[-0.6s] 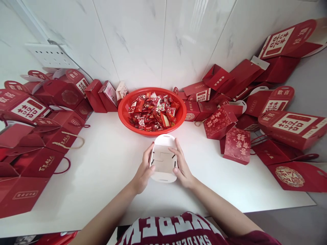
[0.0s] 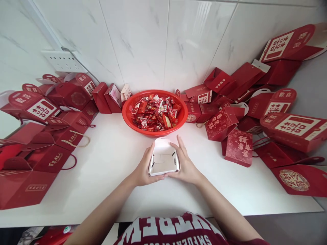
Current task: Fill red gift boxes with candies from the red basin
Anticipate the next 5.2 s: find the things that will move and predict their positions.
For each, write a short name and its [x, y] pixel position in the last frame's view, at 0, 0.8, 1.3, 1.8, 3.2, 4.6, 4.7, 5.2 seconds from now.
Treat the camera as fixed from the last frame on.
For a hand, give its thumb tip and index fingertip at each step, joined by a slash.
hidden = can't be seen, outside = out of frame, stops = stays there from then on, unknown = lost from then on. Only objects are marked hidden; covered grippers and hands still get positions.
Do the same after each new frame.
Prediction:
small red gift box with cord handles: [164, 159] [163, 153] [158, 149] stops
square red wrapped candy: hidden hidden hidden hidden [158, 122] [165, 150] stops
square red wrapped candy: hidden hidden hidden hidden hidden hidden [147, 118] [156, 157]
left hand: [164, 178]/[154, 143] [164, 170]/[155, 138] [157, 160]/[152, 138] [157, 162]/[153, 137] stops
right hand: [165, 177]/[170, 144] [162, 169]/[171, 136] [173, 155]/[171, 134] [153, 134]/[148, 128] [155, 116]/[157, 119] [144, 119]/[142, 118] [146, 116]/[142, 114] [163, 160]/[160, 143]

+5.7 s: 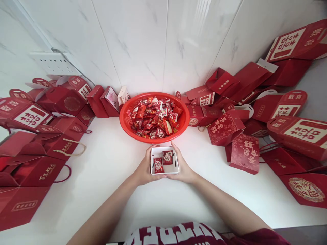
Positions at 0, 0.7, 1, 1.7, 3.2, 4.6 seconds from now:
small red gift box with cord handles: [165, 161] [163, 163] [164, 163] [165, 164] [159, 166] [143, 169]
small dark red wrapped candy: hidden hidden [143, 124] [165, 173] hidden hidden
left hand: [166, 177]/[157, 145] [145, 128]/[140, 123] [148, 130]/[146, 124] [166, 141]/[173, 139] [152, 182]/[154, 166] [141, 182]/[141, 166]
right hand: [164, 177]/[173, 141] [165, 181]/[172, 142] [166, 181]/[172, 143] [166, 181]/[172, 143] [170, 191]/[163, 168] [181, 169]/[174, 157]

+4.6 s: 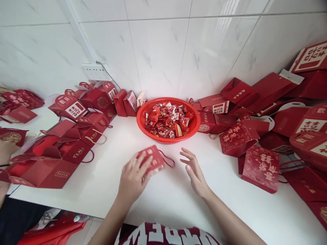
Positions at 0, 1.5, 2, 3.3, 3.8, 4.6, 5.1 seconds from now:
small red gift box with cord handles: [152, 161] [119, 143] [79, 108] [72, 105] [80, 111] [83, 112] [85, 112]
left hand: [149, 172]/[151, 158] [116, 147]/[117, 137] [78, 108]/[66, 99] [67, 106]/[55, 99] [78, 112]/[67, 105] [83, 114]/[71, 105] [84, 113]/[76, 105]
right hand: [187, 166]/[181, 155] [178, 165]/[177, 156] stops

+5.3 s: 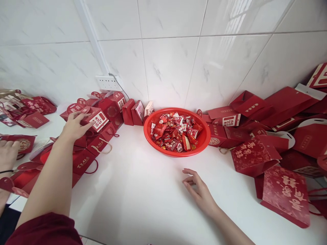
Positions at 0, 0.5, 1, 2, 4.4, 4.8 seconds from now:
small red gift box with cord handles: [95, 120] [84, 111] [95, 116] hidden [132, 150] [132, 151]
large red double-happiness box with rounded flaps: [75, 110] hidden hidden [89, 119] [87, 113] [75, 112]
left hand: [94, 122]/[89, 114] [83, 111]/[73, 102] [94, 115]/[87, 108] [80, 111]/[82, 109] [100, 92]/[99, 90] [130, 162]/[132, 141]

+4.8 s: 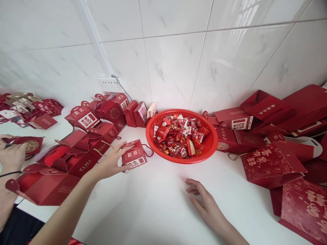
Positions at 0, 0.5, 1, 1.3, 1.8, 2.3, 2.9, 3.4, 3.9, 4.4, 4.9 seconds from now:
small red gift box with cord handles: [133, 155] [90, 125] [94, 116] [98, 122] [99, 122] [97, 120] stops
red floral-patterned gift box: [304, 210] [304, 210] [304, 210] [304, 210] [304, 210] [304, 210] [314, 204] outside [205, 202] [206, 211] [214, 206]
left hand: [131, 168]/[133, 145] [94, 131]/[66, 116] [95, 118]/[80, 108] [98, 123]/[87, 116] [94, 120]/[83, 115] [122, 125]/[107, 111] [176, 184]/[182, 170] [176, 183]/[181, 171] [202, 228]/[201, 191] [198, 229]/[189, 185] [188, 230]/[187, 187]
right hand: [191, 194]/[187, 182] [191, 195]/[187, 183] [191, 194]/[187, 183] [191, 194]/[187, 183] [191, 194]/[187, 183] [199, 191]/[194, 177] [280, 206]/outside outside [230, 242]/[209, 202] outside/[189, 244] [192, 221]/[198, 227]

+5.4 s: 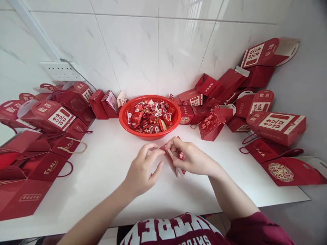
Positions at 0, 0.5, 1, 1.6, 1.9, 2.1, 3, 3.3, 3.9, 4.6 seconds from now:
red floral-patterned gift box: [174, 158] [163, 153] [161, 154] [160, 156] [153, 146] stops
red wrapped candy: hidden hidden hidden hidden hidden hidden [158, 118] [159, 121] [155, 148] [155, 148]
left hand: [161, 163]/[167, 153] [156, 148]/[158, 149] [157, 155]/[152, 155] [153, 150]/[154, 152] [144, 147]/[144, 144] [146, 148]/[145, 144] [147, 144]/[144, 142] [149, 145]/[146, 142] stops
right hand: [178, 161]/[169, 154] [167, 140]/[163, 139] [167, 150]/[170, 155] [167, 152]/[155, 147] [165, 130]/[162, 128] [166, 119]/[163, 119] [154, 119]/[149, 115] [156, 124]/[151, 119] [156, 122]/[154, 125] [156, 126]/[154, 124]

